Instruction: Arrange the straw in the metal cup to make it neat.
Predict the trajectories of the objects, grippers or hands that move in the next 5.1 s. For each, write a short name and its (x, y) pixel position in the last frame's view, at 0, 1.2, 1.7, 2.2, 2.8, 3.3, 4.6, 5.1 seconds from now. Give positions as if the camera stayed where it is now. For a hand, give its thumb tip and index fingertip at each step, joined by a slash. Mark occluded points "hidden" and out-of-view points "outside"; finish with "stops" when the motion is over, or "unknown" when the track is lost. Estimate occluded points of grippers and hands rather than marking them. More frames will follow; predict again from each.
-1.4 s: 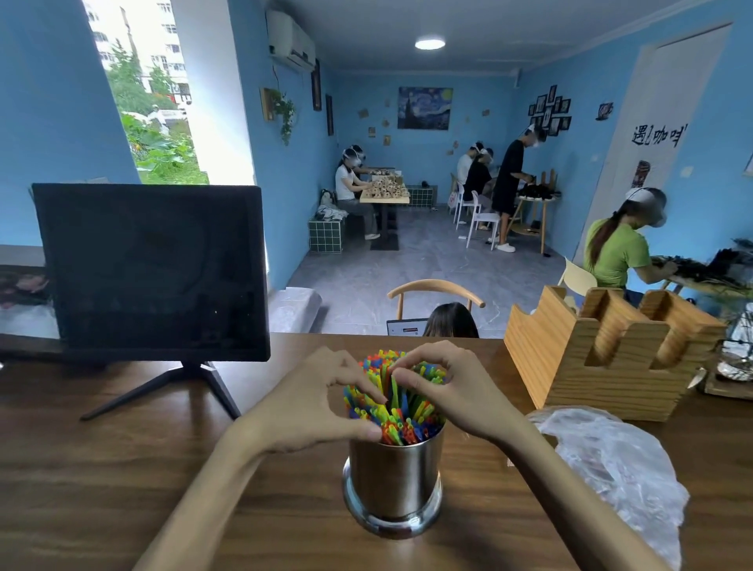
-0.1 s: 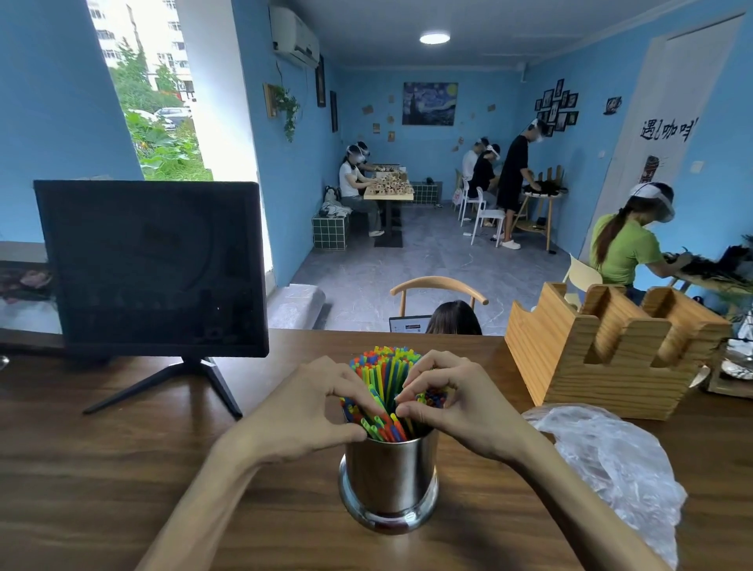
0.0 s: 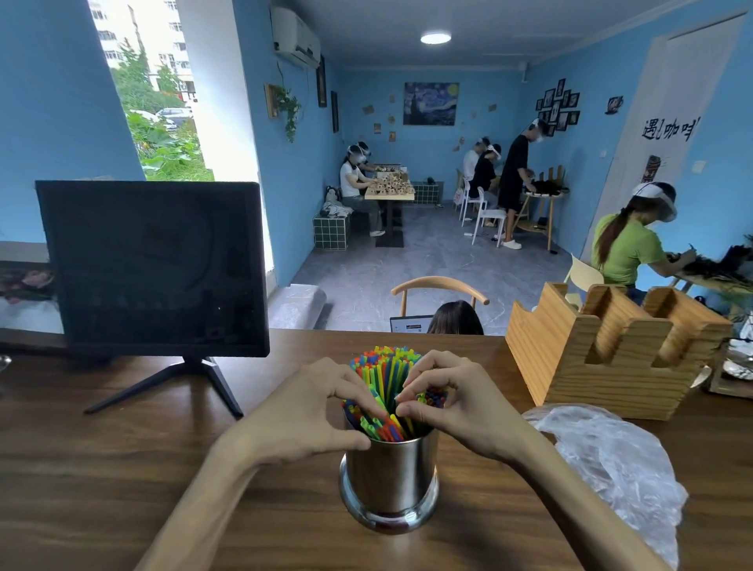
green straw: hidden hidden hidden (388, 307) (385, 325) (414, 332) (416, 337) (414, 343)
left hand: (373, 441)/(387, 411) (377, 437)/(369, 410) (377, 390)/(381, 363) (352, 263)/(349, 244) (345, 281)/(338, 275) (396, 341)/(389, 324) (370, 417)/(371, 391) (373, 417)/(372, 407)
right hand: (396, 412)/(397, 402) (400, 410)/(401, 403) (400, 413)/(400, 405) (407, 363)/(396, 354) (411, 363)/(412, 358) (410, 340)/(396, 331) (395, 369)/(416, 292) (397, 366)/(409, 305)

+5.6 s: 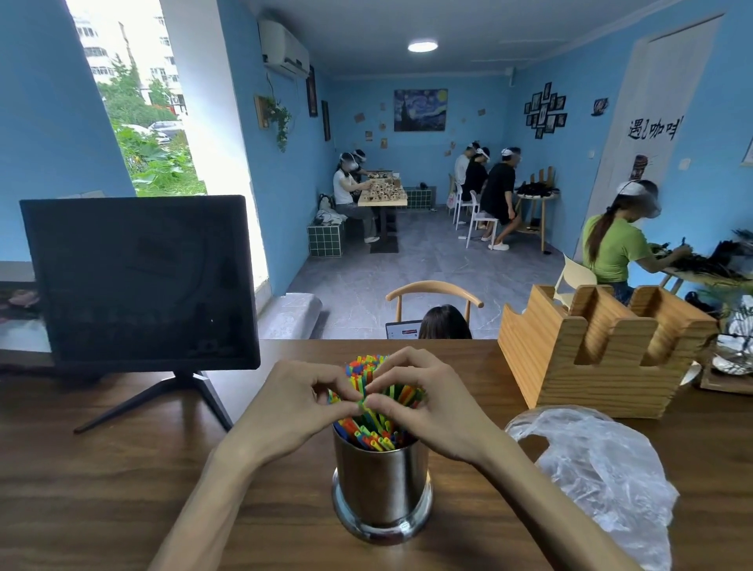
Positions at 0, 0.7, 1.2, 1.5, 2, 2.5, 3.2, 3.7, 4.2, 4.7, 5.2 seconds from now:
left hand: (362, 408)/(359, 405) (375, 367)/(376, 354) (351, 374)/(359, 367) (345, 383)/(353, 379) (361, 372)/(370, 348) (362, 369)/(369, 351) (359, 373)/(372, 360) (356, 359)/(365, 346) (354, 380)/(369, 381) stops
right hand: (366, 402)/(366, 391) (369, 380)/(368, 371) (385, 369)/(380, 339) (384, 389)/(378, 371) (392, 367)/(385, 347) (407, 372)/(398, 363) (407, 369)/(406, 362) (440, 348)/(411, 342) (423, 380)/(409, 372) (416, 376)/(413, 374) (421, 365)/(418, 359)

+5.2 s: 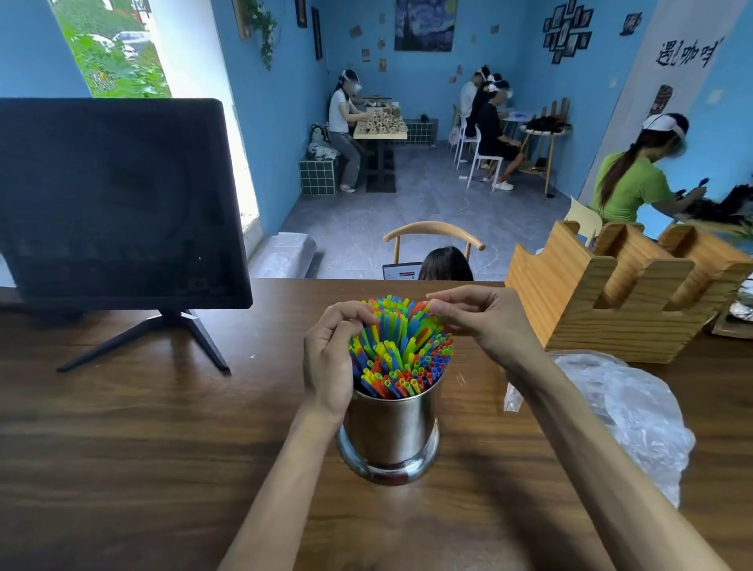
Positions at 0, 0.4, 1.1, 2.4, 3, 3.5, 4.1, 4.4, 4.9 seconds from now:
red straw: hidden (433, 307) (448, 242) hidden hidden hidden hidden hidden hidden
yellow straw: hidden hidden hidden hidden (394, 304) (399, 260) (323, 247) (336, 240) hidden
left hand: (355, 323)/(375, 326) (356, 324)/(374, 327) (402, 270)/(409, 312) (392, 332)/(394, 326) (374, 311)/(377, 299) (362, 263)/(386, 290) (329, 214)/(290, 173) (366, 252)/(330, 178) (389, 327)/(388, 325)
right hand: (434, 306)/(431, 299) (441, 287)/(430, 276) (512, 203)/(525, 185) (388, 293)/(392, 306) (395, 279)/(400, 287) (426, 191)/(422, 206) (412, 303)/(399, 296) (400, 300)/(395, 297) (404, 274)/(401, 285)

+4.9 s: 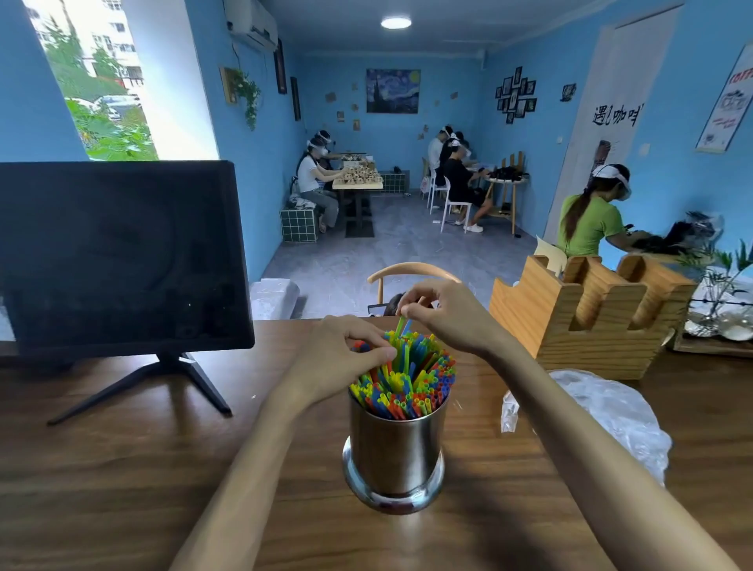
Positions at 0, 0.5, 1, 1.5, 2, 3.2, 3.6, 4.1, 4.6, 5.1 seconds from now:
green straw: (400, 328) (393, 304) (384, 274) (366, 299) hidden hidden hidden hidden hidden hidden
yellow straw: hidden hidden hidden hidden hidden (442, 279) (380, 251) (381, 290) hidden hidden
left hand: (395, 353)/(393, 351) (372, 268)/(399, 313) (389, 280)/(369, 234) (377, 328)/(355, 227) (399, 344)/(404, 347) (391, 294)/(403, 319) (386, 248)/(397, 253) (387, 291)/(374, 213) (386, 337)/(392, 344) (377, 353)/(370, 354)
right hand: (404, 306)/(402, 315) (402, 273)/(399, 273) (409, 353)/(390, 340) (430, 319)/(424, 324) (417, 323)/(418, 339) (475, 203)/(462, 218) (389, 336)/(386, 332) (408, 334)/(401, 343) (413, 309)/(406, 316) (412, 318)/(405, 323)

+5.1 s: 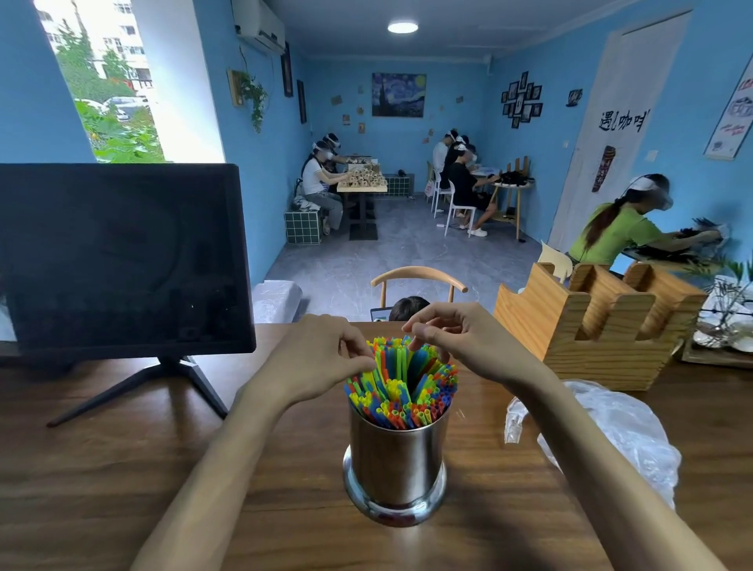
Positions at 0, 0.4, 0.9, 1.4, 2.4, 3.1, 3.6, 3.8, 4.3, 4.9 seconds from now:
yellow straw: hidden (378, 347) (382, 268) (451, 303) (402, 349) hidden hidden hidden hidden hidden
yellow straw: hidden hidden hidden hidden hidden (356, 279) (437, 281) (426, 305) hidden hidden
left hand: (379, 362)/(372, 362) (376, 309)/(378, 314) (313, 241)/(314, 237) (374, 369)/(367, 363) (379, 368)/(374, 371) (322, 223)/(332, 215) (378, 355)/(376, 353) (404, 409)/(395, 394) (409, 423)/(398, 399) (411, 425)/(407, 402)
right hand: (415, 326)/(408, 331) (408, 328)/(400, 331) (445, 292)/(444, 291) (478, 244)/(475, 252) (388, 341)/(403, 347) (375, 327)/(370, 338) (459, 248)/(451, 257) (427, 277)/(430, 243) (393, 326)/(388, 319) (392, 338)/(388, 337)

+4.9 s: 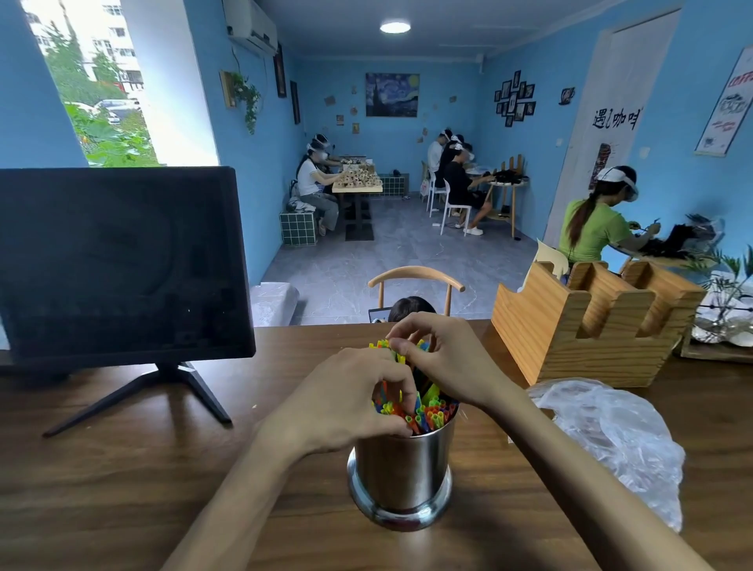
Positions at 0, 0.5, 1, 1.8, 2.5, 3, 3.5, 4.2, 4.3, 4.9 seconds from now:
green straw: hidden hidden (381, 331) (452, 299) hidden hidden hidden hidden hidden hidden
left hand: (416, 429)/(412, 406) (417, 424)/(407, 408) (367, 285)/(358, 263) (403, 354)/(400, 359) (421, 365)/(423, 318) (408, 355)/(413, 343) (412, 359)/(409, 356) (390, 363)/(395, 341) (390, 361)/(396, 344) (387, 339)/(385, 342)
right hand: (395, 341)/(390, 340) (394, 344)/(390, 342) (404, 325)/(395, 327) (466, 252)/(478, 214) (420, 337)/(420, 319) (422, 354)/(418, 352) (425, 356)/(421, 355) (422, 356)/(415, 350) (409, 379)/(401, 370) (442, 300)/(445, 291)

